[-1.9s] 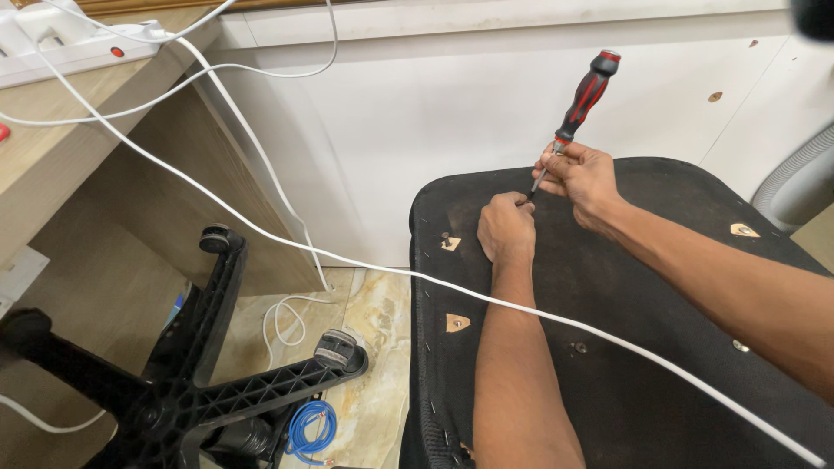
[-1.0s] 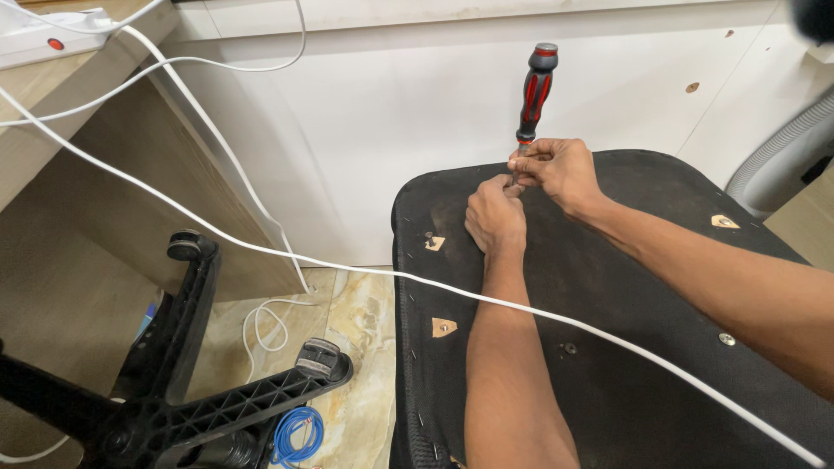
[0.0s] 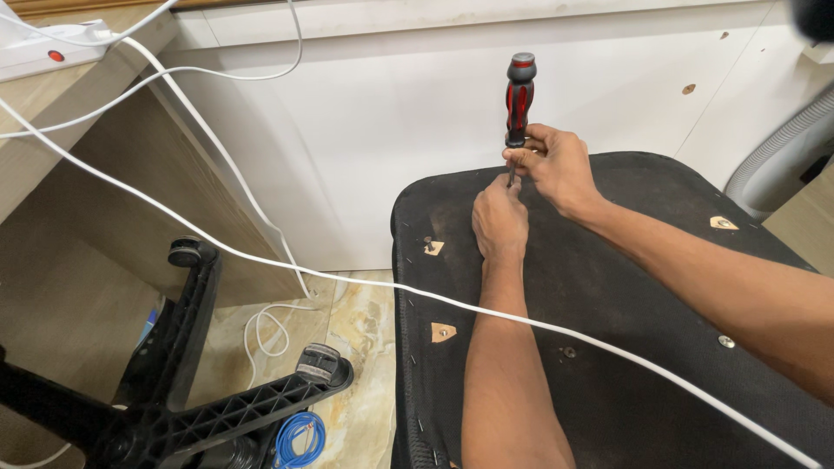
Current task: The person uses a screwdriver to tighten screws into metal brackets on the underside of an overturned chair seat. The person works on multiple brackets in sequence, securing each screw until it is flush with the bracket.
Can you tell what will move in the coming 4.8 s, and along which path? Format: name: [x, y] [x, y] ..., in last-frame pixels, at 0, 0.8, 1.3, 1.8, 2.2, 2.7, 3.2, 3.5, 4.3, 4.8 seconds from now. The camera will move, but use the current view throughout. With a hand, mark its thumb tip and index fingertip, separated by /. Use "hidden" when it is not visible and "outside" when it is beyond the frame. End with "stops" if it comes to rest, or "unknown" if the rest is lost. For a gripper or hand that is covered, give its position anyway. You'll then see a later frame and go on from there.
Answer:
red and black screwdriver: [517, 115] [527, 110] [521, 111] [521, 111] [532, 110] [540, 111] [541, 113] [535, 113] stops
left hand: [516, 184]/[515, 179] [517, 185]/[513, 176] [514, 194]/[517, 188] [518, 195]/[519, 186] [524, 198]/[527, 184] [530, 193]/[528, 185] [535, 196]/[528, 190] stops
right hand: [510, 153]/[509, 140] [512, 152]/[508, 141] [511, 164]/[516, 166] [516, 168]/[513, 170] [521, 165]/[513, 162] [525, 169]/[529, 174] [528, 170]/[527, 174] [524, 171]/[523, 173] stops

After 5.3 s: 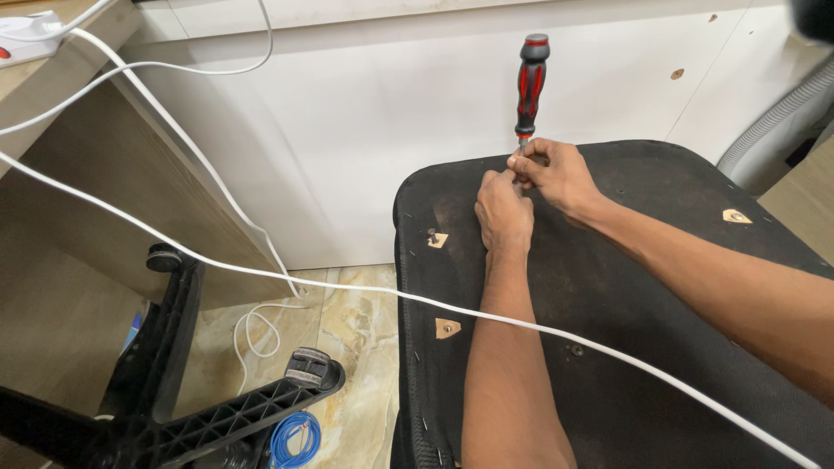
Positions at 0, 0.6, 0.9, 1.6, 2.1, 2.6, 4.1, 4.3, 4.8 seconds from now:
red and black screwdriver: [528, 99] [514, 104] [513, 103] [546, 106] [512, 99] [519, 102] [523, 107] [521, 108] [512, 108]

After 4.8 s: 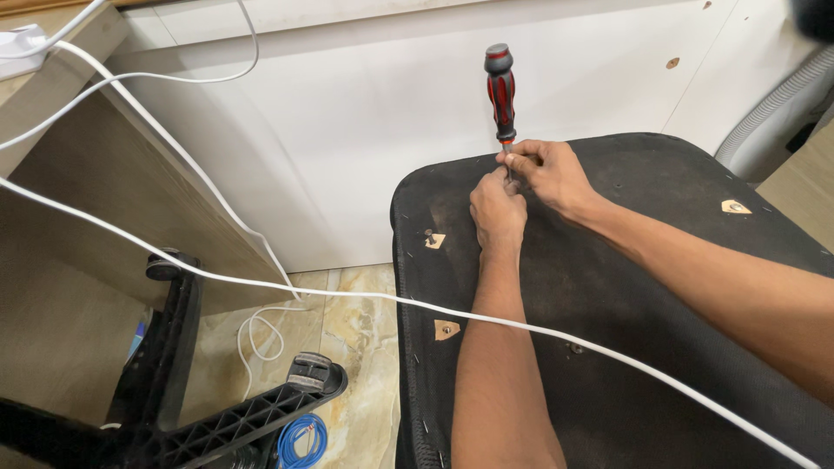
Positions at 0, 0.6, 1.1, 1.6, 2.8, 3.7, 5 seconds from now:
right hand: [506, 157]/[499, 162] [511, 158]/[505, 162] [507, 157]/[498, 162] [509, 158]/[505, 161] [505, 158]/[504, 166] [507, 159]/[514, 166] [512, 140]/[495, 137]

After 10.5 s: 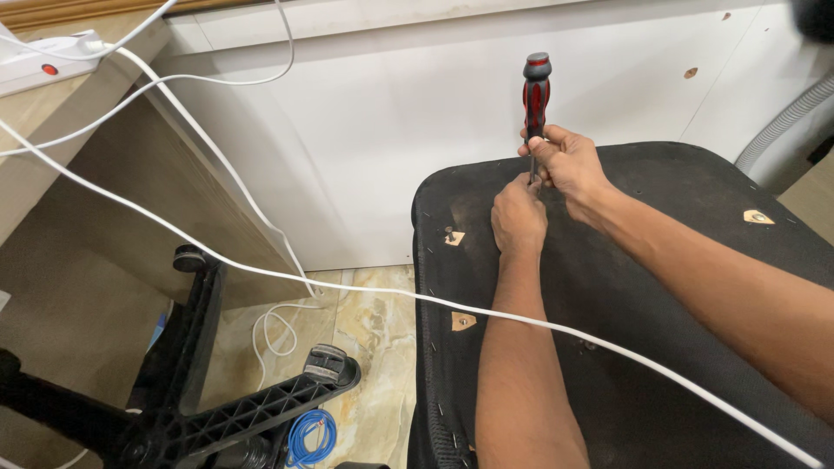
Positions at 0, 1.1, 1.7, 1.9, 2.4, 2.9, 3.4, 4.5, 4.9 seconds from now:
red and black screwdriver: [536, 112] [542, 113] [538, 112] [536, 112] [537, 112] [542, 110] [554, 110] [820, 117] [822, 115]
left hand: [536, 184]/[535, 179] [538, 181]/[538, 177] [537, 182]/[537, 180] [534, 182]/[533, 178] [534, 181]/[536, 180] [535, 183]/[538, 188] [533, 182]/[535, 182] [698, 216]/[703, 215] [696, 216]/[703, 217]
right hand: [532, 142]/[521, 140] [537, 140]/[524, 140] [534, 138]/[523, 137] [531, 139]/[520, 138] [532, 138]/[521, 136] [533, 138]/[525, 136] [540, 136]/[530, 130] [800, 131]/[787, 134] [805, 126]/[791, 129]

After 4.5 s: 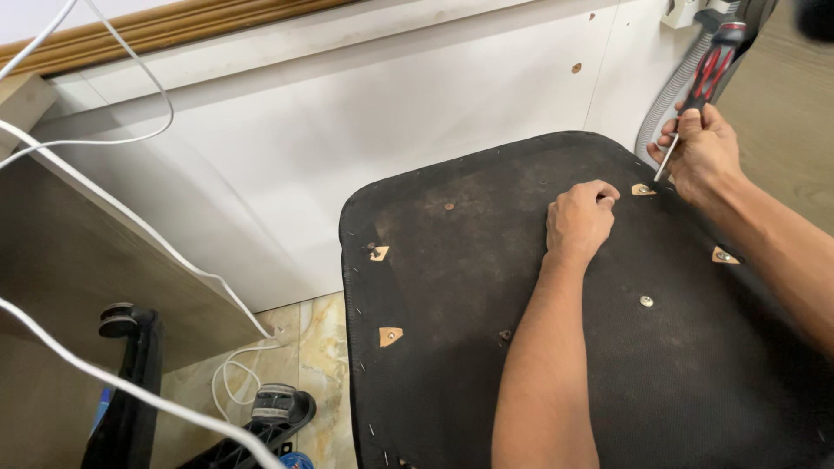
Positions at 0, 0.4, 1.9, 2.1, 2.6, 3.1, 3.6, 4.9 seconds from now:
red and black screwdriver: [701, 91] [701, 90] [686, 100] [690, 95] [696, 101] [677, 96] [688, 94] [708, 100]
left hand: [610, 197]/[615, 195] [609, 197]/[616, 197] [613, 202]/[616, 202] [611, 202]/[614, 200] [609, 198]/[614, 196] [608, 197]/[613, 195] [616, 195]/[622, 193] [653, 193]/[658, 188]
right hand: [687, 106]/[677, 109] [689, 101]/[679, 106] [674, 125]/[665, 115] [691, 102]/[677, 113] [704, 101]/[693, 112] [700, 94]/[665, 114] [681, 115]/[673, 114] [689, 110]/[686, 109]

